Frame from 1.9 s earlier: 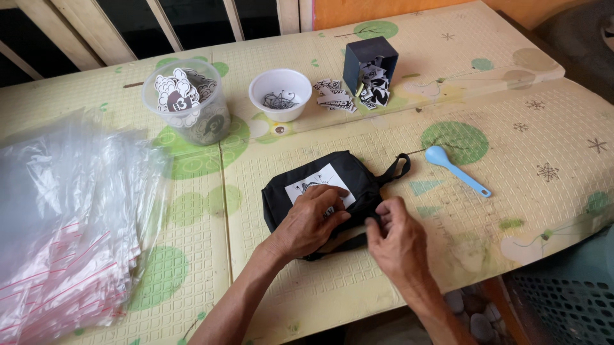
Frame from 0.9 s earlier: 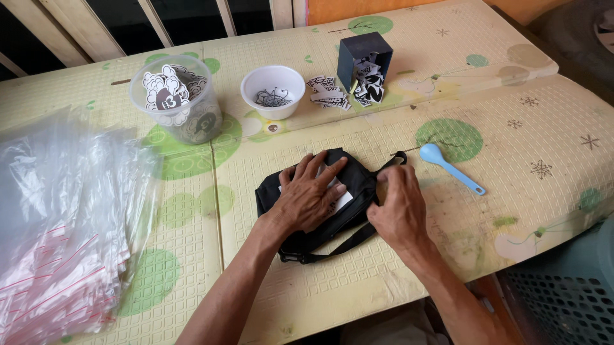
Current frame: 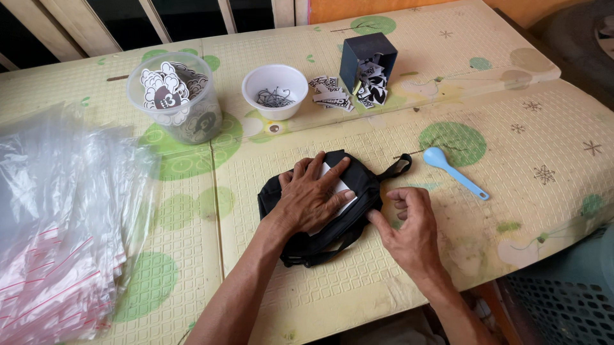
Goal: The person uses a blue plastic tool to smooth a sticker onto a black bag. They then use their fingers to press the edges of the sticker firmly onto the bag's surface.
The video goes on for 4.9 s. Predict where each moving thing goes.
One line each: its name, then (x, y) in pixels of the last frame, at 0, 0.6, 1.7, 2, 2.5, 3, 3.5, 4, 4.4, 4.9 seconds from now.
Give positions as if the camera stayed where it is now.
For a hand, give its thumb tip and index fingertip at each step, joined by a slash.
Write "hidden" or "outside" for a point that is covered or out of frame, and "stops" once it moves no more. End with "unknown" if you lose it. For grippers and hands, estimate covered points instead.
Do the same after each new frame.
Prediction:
left hand: (352, 194)/(347, 159) (351, 197)/(347, 160) (357, 225)/(355, 219) (355, 231)/(353, 226) (348, 228)/(350, 226) (343, 230)/(341, 228) (344, 225)/(340, 223) stops
right hand: (374, 212)/(391, 197) (335, 248)/(347, 245) (377, 218)/(386, 212) (378, 210)/(384, 207) (375, 214)/(379, 207) (379, 214)/(380, 211) (355, 227)/(362, 216) (367, 223)/(366, 221) (367, 219)/(375, 225) (362, 218)/(374, 213)

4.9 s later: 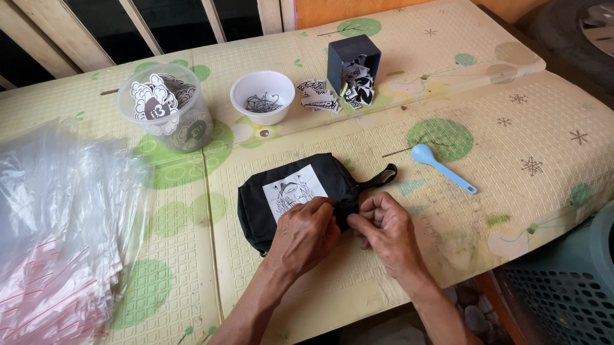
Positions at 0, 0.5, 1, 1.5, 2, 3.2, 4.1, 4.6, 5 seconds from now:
left hand: (331, 222)/(328, 223) (327, 232)/(328, 232) (333, 231)/(330, 231) (331, 230)/(331, 228) (331, 223)/(330, 221) (336, 227)/(336, 230) (332, 226)/(332, 227) (336, 233)/(328, 221) (334, 221)/(317, 217)
right hand: (350, 217)/(362, 211) (357, 211)/(360, 198) (347, 206)/(358, 192) (373, 211)/(373, 207) (350, 225)/(351, 219) (358, 225)/(358, 226) (352, 205)/(353, 201) (301, 117)/(300, 121) (254, 91)/(253, 95)

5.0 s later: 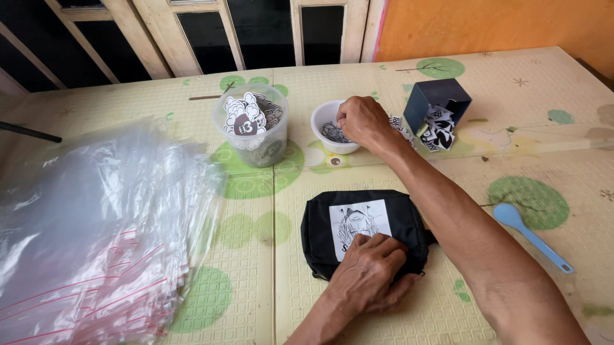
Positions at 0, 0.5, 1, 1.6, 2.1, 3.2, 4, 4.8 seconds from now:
metal safety pin: hidden (342, 115) (360, 132) (344, 208) (350, 203) (349, 211) stops
left hand: (414, 277)/(395, 267) (413, 271)/(395, 265) (366, 208)/(361, 208) (349, 206)/(333, 200) (347, 205)/(334, 198) (347, 206)/(345, 202) (344, 205)/(335, 199) (354, 206)/(348, 196)
right hand: (341, 122)/(339, 125) (342, 115)/(342, 108) (359, 134)/(360, 122) (351, 223)/(349, 210) (360, 204)/(356, 200) (349, 222)/(342, 206) (353, 224)/(352, 212) (347, 221)/(352, 206)

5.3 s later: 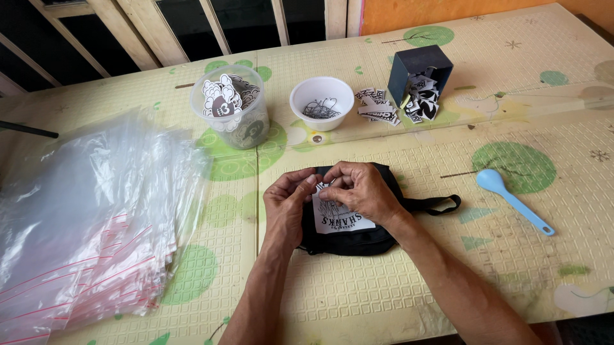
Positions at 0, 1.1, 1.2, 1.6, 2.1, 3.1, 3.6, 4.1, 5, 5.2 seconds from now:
metal safety pin: (320, 183) (321, 181) (321, 181) (321, 183) (320, 183) (414, 231) (406, 239) (395, 238) (390, 239) (391, 235)
left hand: (317, 177)/(313, 170) (318, 179)/(313, 173) (318, 181)/(313, 173) (318, 182)/(312, 175) (317, 179)/(313, 174) (404, 250)/(397, 246) (387, 237)/(383, 227) (382, 232)/(382, 224) (377, 238)/(382, 221) (376, 235)/(380, 223)
right hand: (319, 194)/(323, 184) (323, 180)/(317, 181) (324, 180)/(319, 183) (325, 181)/(321, 185) (324, 182)/(319, 185) (422, 231)/(420, 233) (414, 239)/(411, 242) (401, 239)/(399, 239) (397, 241)/(393, 240) (397, 241)/(392, 233)

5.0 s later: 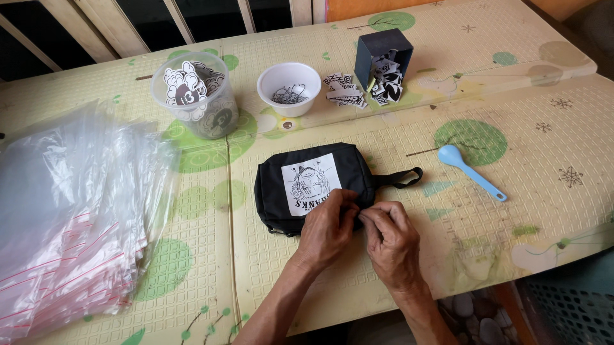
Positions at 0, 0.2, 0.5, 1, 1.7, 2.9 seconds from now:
left hand: (348, 213)/(353, 197) (347, 211)/(351, 199) (346, 210)/(348, 201) (345, 206)/(342, 195) (348, 204)/(346, 200) (240, 127)/(233, 124)
right hand: (366, 214)/(363, 213) (366, 214)/(362, 206) (359, 213)/(359, 212) (354, 207)/(353, 207) stops

